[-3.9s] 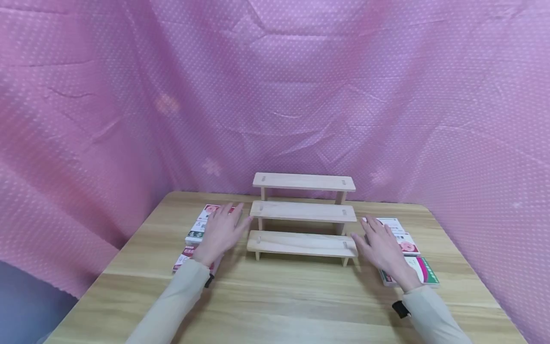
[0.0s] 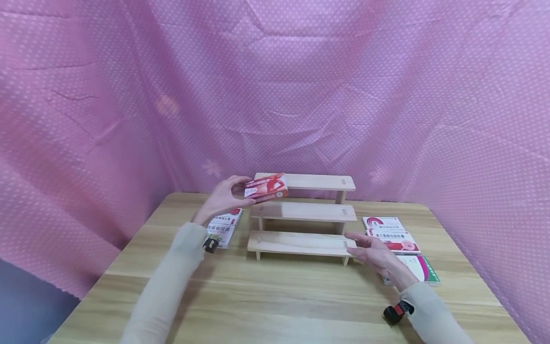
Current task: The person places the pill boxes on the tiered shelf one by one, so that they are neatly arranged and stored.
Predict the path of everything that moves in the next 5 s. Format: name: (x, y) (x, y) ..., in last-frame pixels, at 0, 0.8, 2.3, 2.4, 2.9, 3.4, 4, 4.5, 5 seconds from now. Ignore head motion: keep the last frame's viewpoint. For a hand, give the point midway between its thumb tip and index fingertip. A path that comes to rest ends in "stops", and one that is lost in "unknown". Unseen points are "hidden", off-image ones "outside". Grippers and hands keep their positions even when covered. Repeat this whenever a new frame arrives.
red pill box: (266, 188) (302, 173) (316, 175) (317, 175) (324, 176) stops
left hand: (250, 191) (286, 178) (300, 176) (302, 176) (308, 175) (312, 176) (311, 173) stops

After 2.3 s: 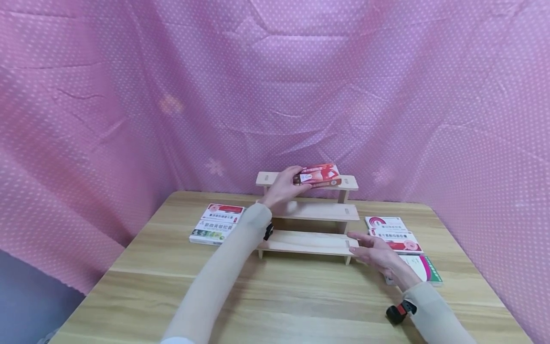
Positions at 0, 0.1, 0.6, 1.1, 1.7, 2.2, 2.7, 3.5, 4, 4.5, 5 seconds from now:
red pill box: (320, 176) (321, 175) (328, 177) stops
left hand: (304, 177) (305, 177) (312, 176) (315, 176) (315, 174) (313, 174) (311, 175) (282, 182) (268, 184) (256, 188) (231, 204)

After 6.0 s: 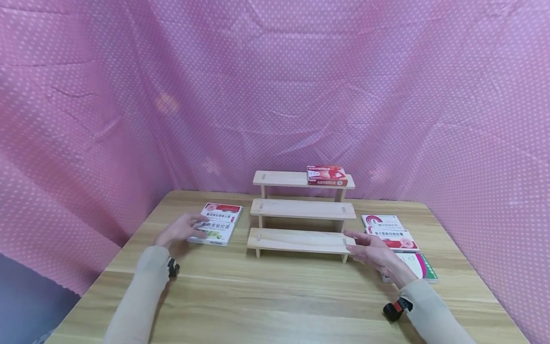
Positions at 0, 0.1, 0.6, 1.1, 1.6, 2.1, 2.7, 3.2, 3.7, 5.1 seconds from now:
white pill box with green herb pictures: (211, 231) (211, 231) (214, 236) (213, 233) (214, 224) (216, 221) (218, 225) (220, 212) (212, 190) (244, 191)
left hand: (205, 227) (205, 228) (203, 236) (201, 237) (202, 231) (204, 228) (205, 228) (206, 217) (208, 203) (219, 195)

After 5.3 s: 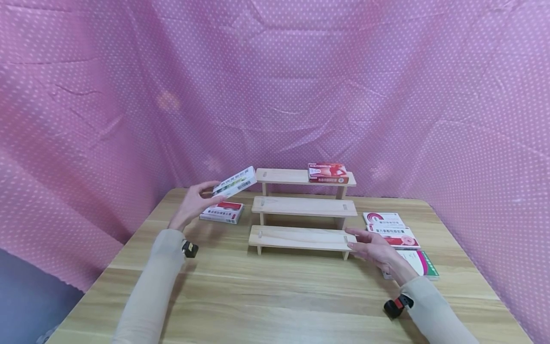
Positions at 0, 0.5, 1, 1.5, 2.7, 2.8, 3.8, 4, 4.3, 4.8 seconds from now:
white pill box with green herb pictures: (235, 183) (234, 183) (235, 183) (235, 185) (252, 174) (256, 174) (279, 175) stops
left hand: (219, 191) (218, 191) (219, 191) (219, 192) (237, 182) (241, 181) (261, 176) (262, 175) stops

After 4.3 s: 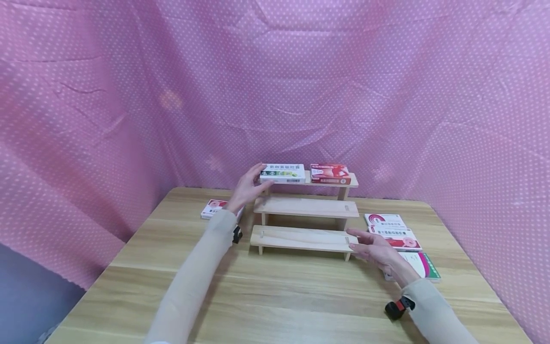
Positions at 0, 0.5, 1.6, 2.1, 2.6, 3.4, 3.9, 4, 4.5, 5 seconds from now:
white pill box with red top band: (215, 209) (215, 209) (215, 209) (215, 209) (215, 209) (227, 211) (226, 211) (226, 210) (230, 201) (241, 199)
left hand: (266, 173) (267, 172) (249, 186) (230, 199) (221, 207) (220, 215) (217, 214) (217, 214) (216, 207) (225, 204)

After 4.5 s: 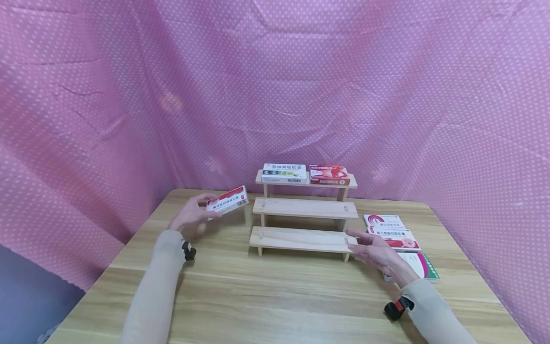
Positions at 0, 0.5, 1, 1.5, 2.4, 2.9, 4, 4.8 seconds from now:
white pill box with red top band: (228, 201) (239, 199) (257, 201) (268, 202) (279, 204) stops
white, magenta and green pill box: (414, 265) (414, 265) (414, 265) (414, 265) (414, 265) (414, 265) (414, 265) (395, 269)
left hand: (215, 208) (225, 205) (243, 204) (255, 204) (265, 205) (264, 205) (254, 233) (251, 230)
right hand: (344, 238) (344, 237) (344, 238) (344, 238) (345, 238) (351, 237) (409, 256) (404, 265)

